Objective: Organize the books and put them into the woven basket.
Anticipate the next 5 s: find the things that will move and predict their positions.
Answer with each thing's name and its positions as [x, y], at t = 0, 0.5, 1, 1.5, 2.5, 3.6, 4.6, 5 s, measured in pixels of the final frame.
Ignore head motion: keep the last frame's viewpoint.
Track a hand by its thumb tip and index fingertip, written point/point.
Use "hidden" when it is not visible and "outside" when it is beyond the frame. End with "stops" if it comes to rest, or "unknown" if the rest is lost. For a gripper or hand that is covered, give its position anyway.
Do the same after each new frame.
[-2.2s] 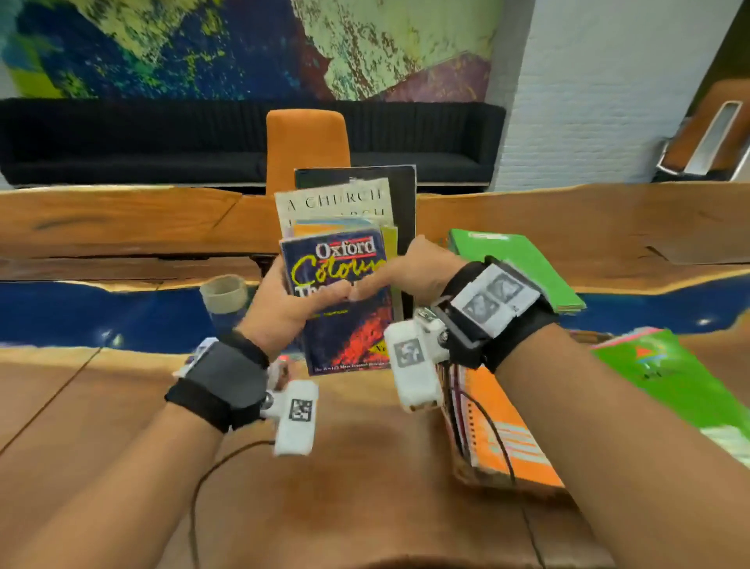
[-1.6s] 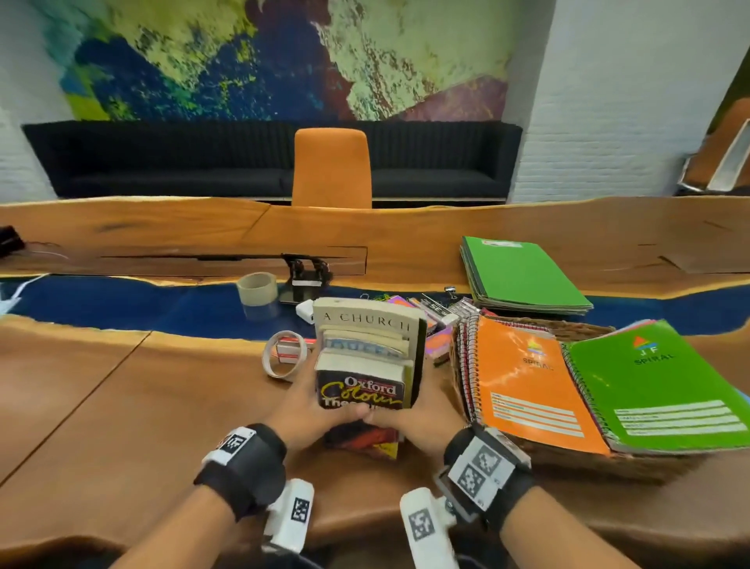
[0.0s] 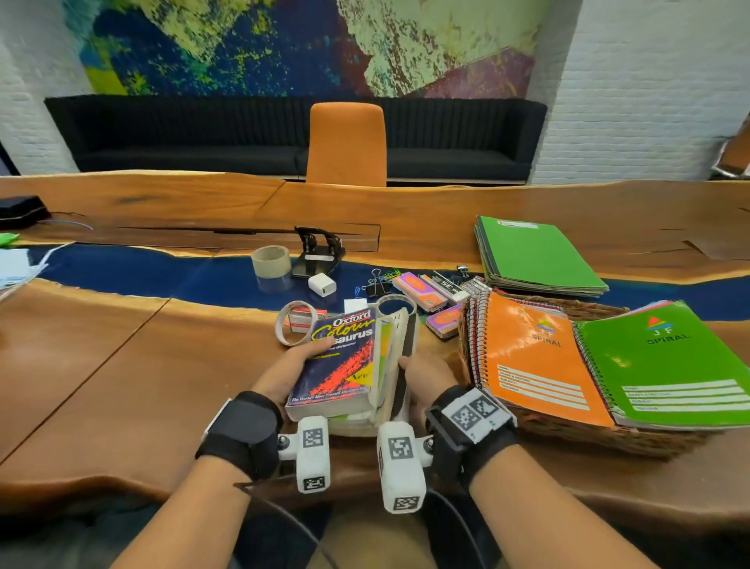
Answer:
Oxford Colour Thesaurus book: [335, 364] [355, 363] [347, 361] [347, 361] [358, 359] [361, 362] [345, 359] [345, 359]
black book with grey picture: [409, 346] [433, 301] [532, 296] [565, 352] [574, 343] [574, 343] hidden hidden
white book 'A Church in Search of Itself': [391, 366] [399, 370] [399, 370] [399, 370] [397, 364] [443, 293] [559, 351] [554, 348]
green Tennis book: [380, 366] [372, 383] [363, 401] [355, 419] stops
left hand: [336, 341]/[342, 348] [346, 350]/[337, 333] [466, 303]/[466, 289] [523, 353]/[504, 321] [351, 354]/[348, 354] [360, 297]/[343, 284] [529, 343]/[507, 310] [513, 348]/[516, 311]
right hand: [408, 369]/[404, 361] [457, 271]/[458, 284] [551, 277]/[536, 279] [547, 344]/[560, 342] [396, 345]/[390, 350] [475, 283]/[463, 294] [560, 354]/[560, 350] [559, 358]/[560, 365]

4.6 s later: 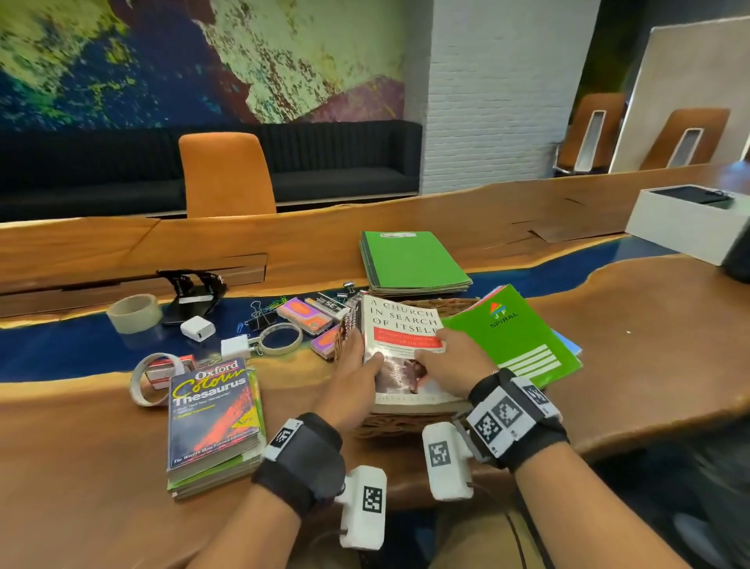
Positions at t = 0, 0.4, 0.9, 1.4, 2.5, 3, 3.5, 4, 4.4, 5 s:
Oxford Colour Thesaurus book: [213, 413] [213, 413] [213, 413] [211, 407] [198, 413] [181, 395] [214, 373] [373, 292] [500, 330] [488, 347]
green Tennis book: [223, 472] [223, 472] [220, 468] [217, 463] [241, 387] [267, 391] [240, 421] stops
left hand: [384, 350]/[370, 321] [375, 357]/[375, 321] [267, 327]/[258, 309] [219, 403]/[212, 415] [195, 414]/[194, 410] [169, 397]/[177, 394] [213, 369]/[223, 360] [376, 295]/[378, 292] [471, 365]/[426, 324] [451, 343]/[433, 324]
right hand: [418, 352]/[419, 348] [415, 357]/[421, 362] [254, 332]/[258, 332] [254, 396]/[246, 404] [273, 359]/[286, 330] [299, 374]/[313, 357] [261, 340]/[260, 368] [402, 279]/[404, 271] [510, 315]/[517, 320] [482, 343]/[503, 341]

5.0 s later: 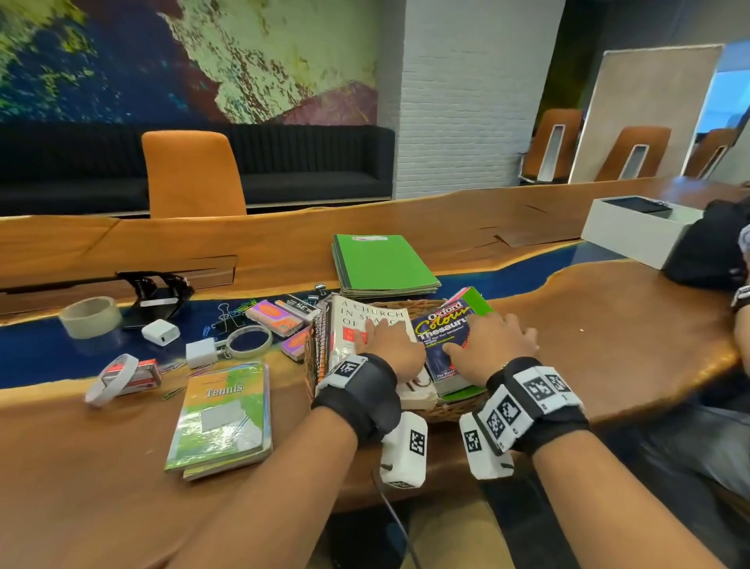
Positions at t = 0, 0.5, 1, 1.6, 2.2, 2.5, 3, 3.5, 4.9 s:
Oxford Colour Thesaurus book: [450, 343] [406, 361] stops
green Tennis book: [220, 417] [220, 417] [215, 414] [230, 330] [436, 314] [458, 331] [471, 332] stops
light blue Queen book: [229, 466] [229, 466] [229, 466] [229, 466] [229, 466] [229, 466] [229, 466] [211, 416] [379, 336]
left hand: [417, 340]/[401, 323] [276, 333]/[286, 316] [204, 418]/[207, 400] [201, 344]/[192, 334] [435, 361]/[411, 308] [452, 370]/[441, 359] [343, 334]/[345, 323] [212, 436]/[195, 407] [377, 366]/[357, 329]
right hand: [447, 340]/[467, 338] [266, 328]/[256, 321] [227, 422]/[246, 423] [228, 386]/[247, 331] [438, 354]/[451, 305] [481, 365]/[484, 322] [404, 343]/[401, 319] [231, 449]/[232, 423] [376, 368]/[390, 342]

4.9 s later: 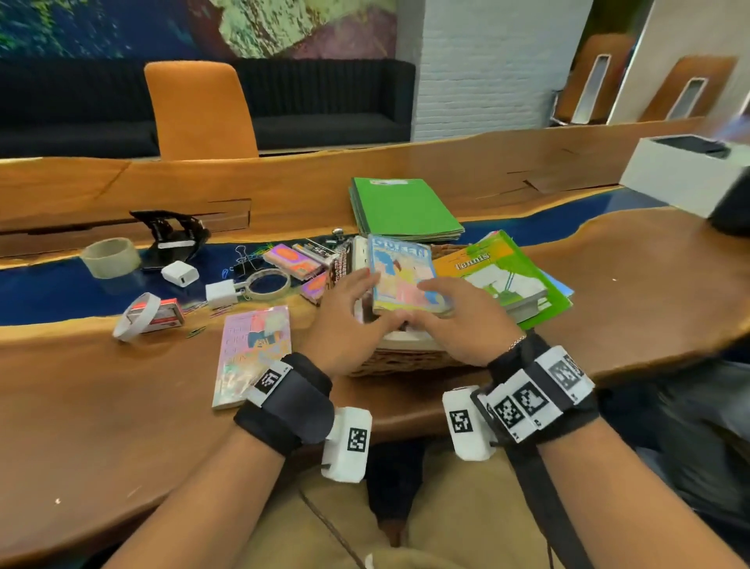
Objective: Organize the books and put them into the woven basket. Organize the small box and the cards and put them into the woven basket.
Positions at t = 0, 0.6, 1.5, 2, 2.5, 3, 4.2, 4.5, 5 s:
pink illustrated book: [253, 354] [253, 354] [218, 347] [238, 237] [425, 228] [421, 267] hidden hidden [412, 302]
small black and white box: [318, 252] [318, 252] [318, 252] [318, 252] [318, 252] [318, 252] [318, 252] [304, 249] [306, 242]
left hand: [403, 307]/[382, 270] [321, 278]/[332, 264] [236, 364]/[240, 368] [241, 265]/[217, 238] [425, 239]/[416, 247] [432, 273]/[402, 261] [290, 238]/[281, 245] [278, 243]/[284, 237] [286, 236]/[289, 231]
right hand: [402, 308]/[415, 284] [370, 306]/[367, 283] [240, 398]/[245, 381] [275, 320]/[273, 277] [427, 280]/[422, 247] [413, 318]/[420, 283] [303, 212]/[303, 213] [306, 236]/[314, 232] unknown

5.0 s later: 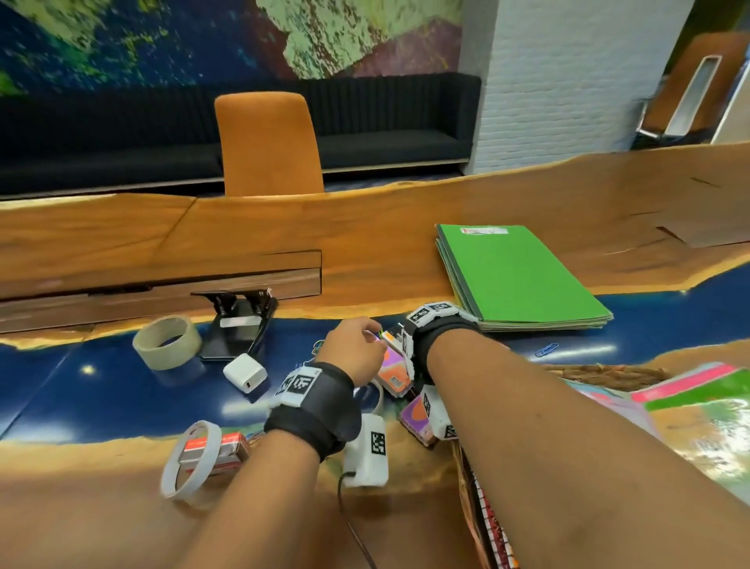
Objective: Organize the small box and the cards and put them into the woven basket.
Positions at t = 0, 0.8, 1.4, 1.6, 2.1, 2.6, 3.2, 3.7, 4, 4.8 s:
small black and white box: [404, 341] [415, 334] [565, 399] [562, 398] [588, 405] [433, 391] [365, 514] stops
pink and orange card pack: [394, 370] [394, 370] [394, 370] [394, 370] [394, 370] [381, 375] [364, 382] [365, 356] [350, 329] [562, 381]
left hand: [382, 338]/[382, 326] [379, 305]/[364, 290] [575, 446]/[536, 386] [590, 460]/[546, 388] [606, 461]/[580, 396] [453, 400]/[445, 375] [344, 417]/[342, 398] [342, 348]/[346, 343] [333, 346]/[339, 338] [595, 435]/[540, 368]

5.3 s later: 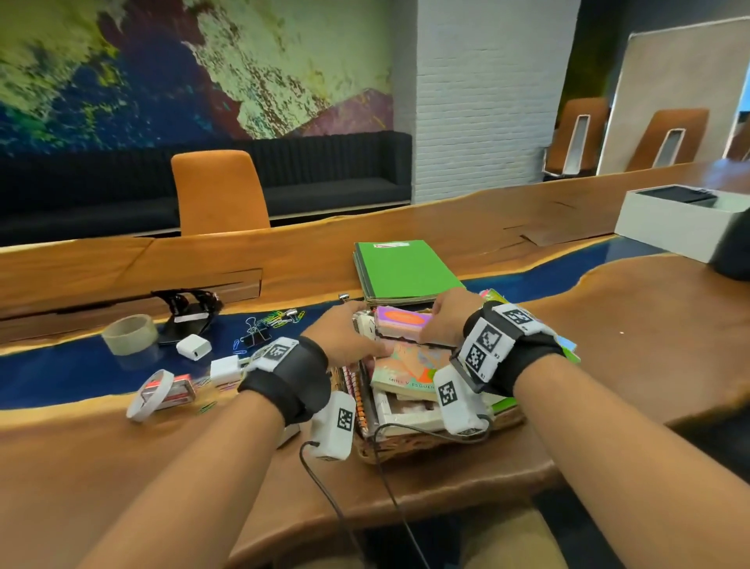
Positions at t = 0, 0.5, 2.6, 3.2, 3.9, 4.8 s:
pink and orange card pack: [404, 321] [401, 324] [467, 332] stops
pink and orange card pack: hidden hidden hidden [306, 288] [442, 343] [434, 345]
left hand: [387, 350]/[368, 305] [392, 340]/[369, 289] unknown
right hand: [419, 335]/[434, 334] [431, 336]/[433, 330] [296, 316]/[304, 315] [320, 289]/[329, 286] [457, 317]/[465, 320] [455, 332]/[472, 340]

